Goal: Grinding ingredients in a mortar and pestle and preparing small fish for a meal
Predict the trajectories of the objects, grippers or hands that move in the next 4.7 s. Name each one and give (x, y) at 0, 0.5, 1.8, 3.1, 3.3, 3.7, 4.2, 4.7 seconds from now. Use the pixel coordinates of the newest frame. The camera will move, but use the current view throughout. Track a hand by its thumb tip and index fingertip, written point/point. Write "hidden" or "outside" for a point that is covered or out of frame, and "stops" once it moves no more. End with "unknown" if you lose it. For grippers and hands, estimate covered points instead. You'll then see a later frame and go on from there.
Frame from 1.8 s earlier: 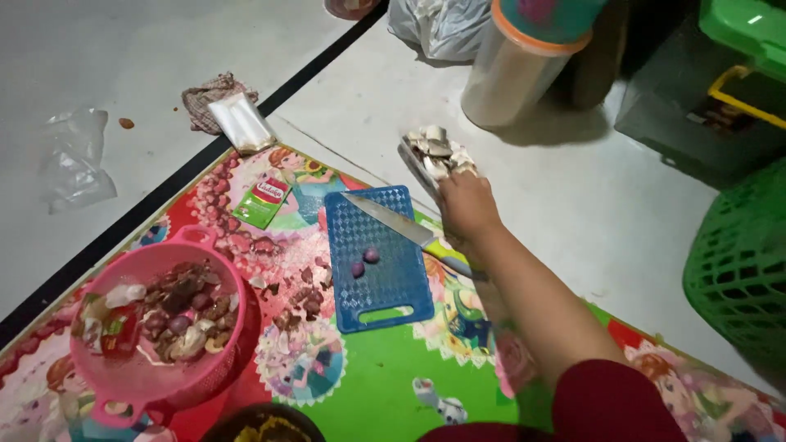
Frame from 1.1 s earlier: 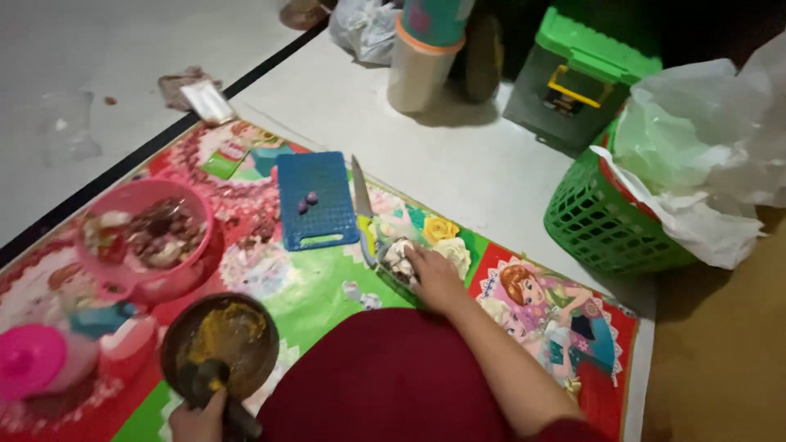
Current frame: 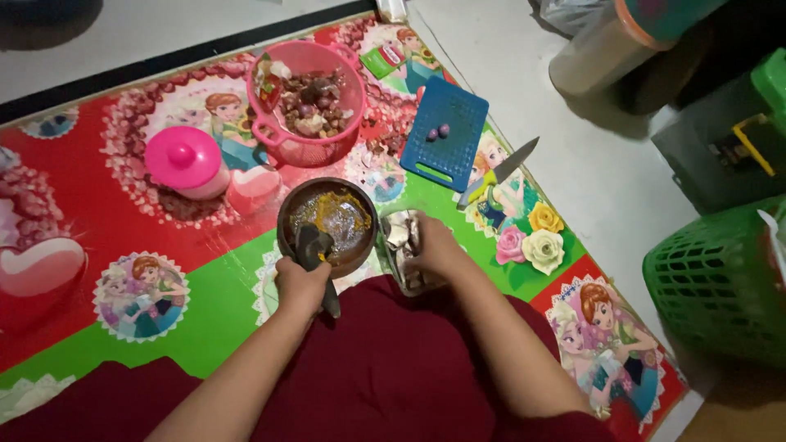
clear plastic tray of fish pieces: (408, 250) (406, 255) (424, 263) stops
dark stone pestle: (316, 258) (304, 249) (337, 250) (319, 256) (317, 256) (315, 258) (315, 261) (314, 266)
left hand: (327, 266)/(290, 261) (313, 260)/(280, 257) (331, 274)/(327, 253) (320, 272)/(301, 248) (318, 273)/(298, 250) (316, 275)/(296, 252) (314, 277)/(297, 262) (314, 281)/(297, 268)
right hand: (409, 256)/(412, 222) (413, 243)/(407, 220) (356, 260)/(365, 211) (347, 255)/(351, 232) (346, 253)/(348, 229) (345, 253)/(349, 239) (375, 254)/(380, 244) (428, 251)/(429, 246)

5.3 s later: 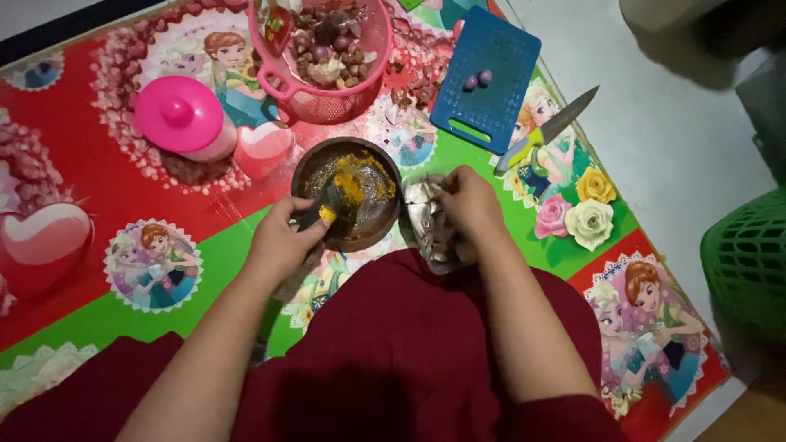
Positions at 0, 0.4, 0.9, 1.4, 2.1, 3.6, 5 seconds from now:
silvery fish tail piece: hidden hidden (449, 184) (427, 180) (408, 175) stops
right hand: (444, 189)/(452, 181) (436, 187)/(452, 182) (441, 193)/(456, 183) (433, 177)/(430, 171) (395, 179)/(409, 162) (392, 180)/(406, 167) (394, 178)/(410, 171)

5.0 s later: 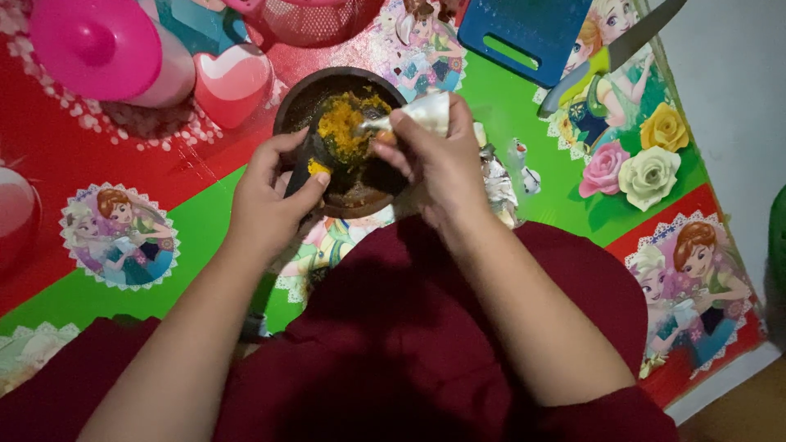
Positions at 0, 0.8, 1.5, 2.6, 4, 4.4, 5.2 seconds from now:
silvery fish tail piece: (419, 114) (418, 115) (411, 131) (426, 109) (427, 113) (420, 120) (393, 116)
left hand: (324, 178)/(305, 136) (326, 180)/(302, 135) (318, 172)/(292, 128) (324, 189)/(304, 138) (323, 184)/(301, 133) (321, 183)/(299, 133) (315, 181)/(305, 130)
right hand: (399, 113)/(420, 101) (398, 113)/(422, 100) (391, 129)/(412, 112) (407, 111)/(430, 88) (402, 116)/(429, 87) (397, 123)/(425, 92) (395, 136)/(396, 94)

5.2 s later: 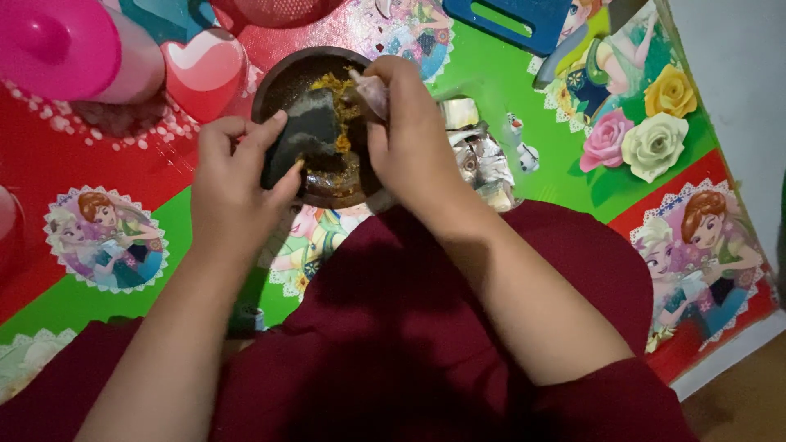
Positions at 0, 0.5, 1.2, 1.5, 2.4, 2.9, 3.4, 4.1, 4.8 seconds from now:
dark stone pestle: (298, 138) (294, 132) (280, 129) (278, 131) (274, 131) (276, 134) (285, 140) (289, 144) (283, 140)
silvery fish tail piece: (372, 95) (361, 129) (354, 90) (316, 127) (336, 110) (348, 127) (340, 117) (348, 90) (336, 99)
left hand: (298, 170)/(279, 116) (296, 168)/(272, 112) (287, 162)/(253, 111) (288, 161)/(257, 112) (281, 162)/(253, 115) (283, 163)/(253, 112) (294, 168)/(266, 116) (290, 175)/(269, 124) (287, 171)/(262, 118)
right hand: (378, 117)/(373, 70) (382, 150)/(363, 108) (365, 126)/(365, 75) (343, 154)/(321, 106) (340, 137)/(340, 96) (364, 139)/(348, 103) (360, 120)/(356, 89) (377, 114)/(355, 72) (368, 139)/(337, 93)

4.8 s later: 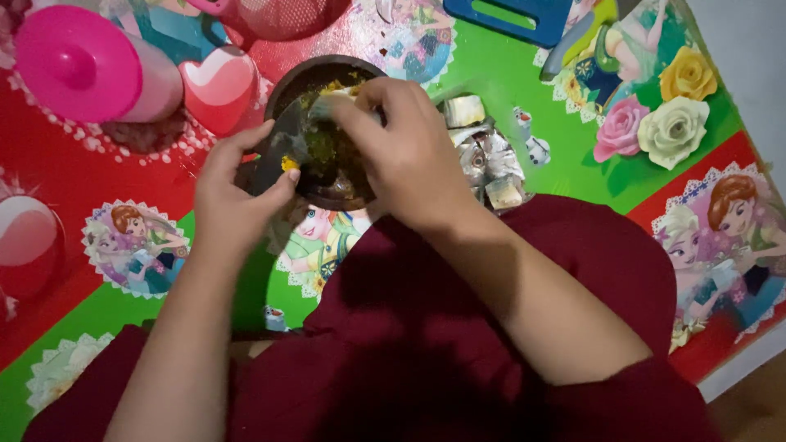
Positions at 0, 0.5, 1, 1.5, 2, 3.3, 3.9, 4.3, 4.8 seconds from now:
dark stone pestle: (289, 146) (284, 145) (277, 143) (281, 140) (280, 139) (192, 110) (185, 104) (201, 102) (186, 99)
silvery fish tail piece: (334, 104) (346, 100) (348, 109) (315, 111) (341, 114) (347, 100) (391, 97) (421, 112) (453, 102)
left hand: (294, 176)/(268, 126) (288, 177)/(263, 129) (279, 174)/(259, 128) (282, 171)/(263, 129) (281, 168)/(260, 126) (211, 152)/(160, 101) (200, 142)/(153, 91) (213, 141)/(174, 94) (229, 131)/(211, 110)
right hand: (368, 142)/(334, 99) (373, 128)/(344, 93) (364, 129)/(352, 98) (344, 144)/(334, 110) (360, 124)/(357, 93) (389, 98)/(382, 75) (436, 95)/(434, 76) (435, 117)/(429, 84) (288, 110)/(287, 60)

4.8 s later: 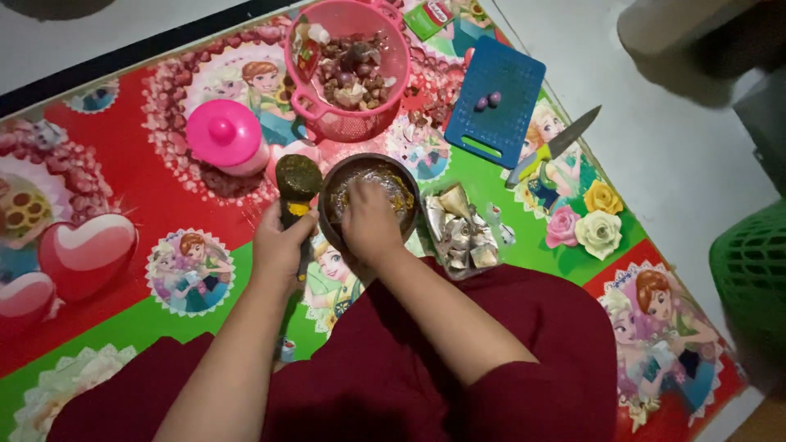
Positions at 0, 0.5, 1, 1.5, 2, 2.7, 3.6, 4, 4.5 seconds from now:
dark stone pestle: (296, 194) (303, 193) (310, 181) (324, 193) (334, 204) (324, 198) (332, 204) (335, 199) (326, 198)
left hand: (316, 215)/(307, 203) (322, 214)/(312, 197) (331, 200)/(322, 191) (341, 217)/(332, 206) (351, 227)/(338, 203) (338, 223)/(329, 200) (346, 226)/(332, 202) (347, 224)/(332, 203) (342, 219)/(325, 198)
right hand: (350, 211)/(356, 183) (378, 210)/(380, 203) (455, 218)/(467, 198) (470, 209)/(478, 209) (445, 233)/(472, 208) (470, 265)/(473, 227) (440, 223)/(464, 203) (465, 223)/(466, 213) (469, 213)/(473, 206)

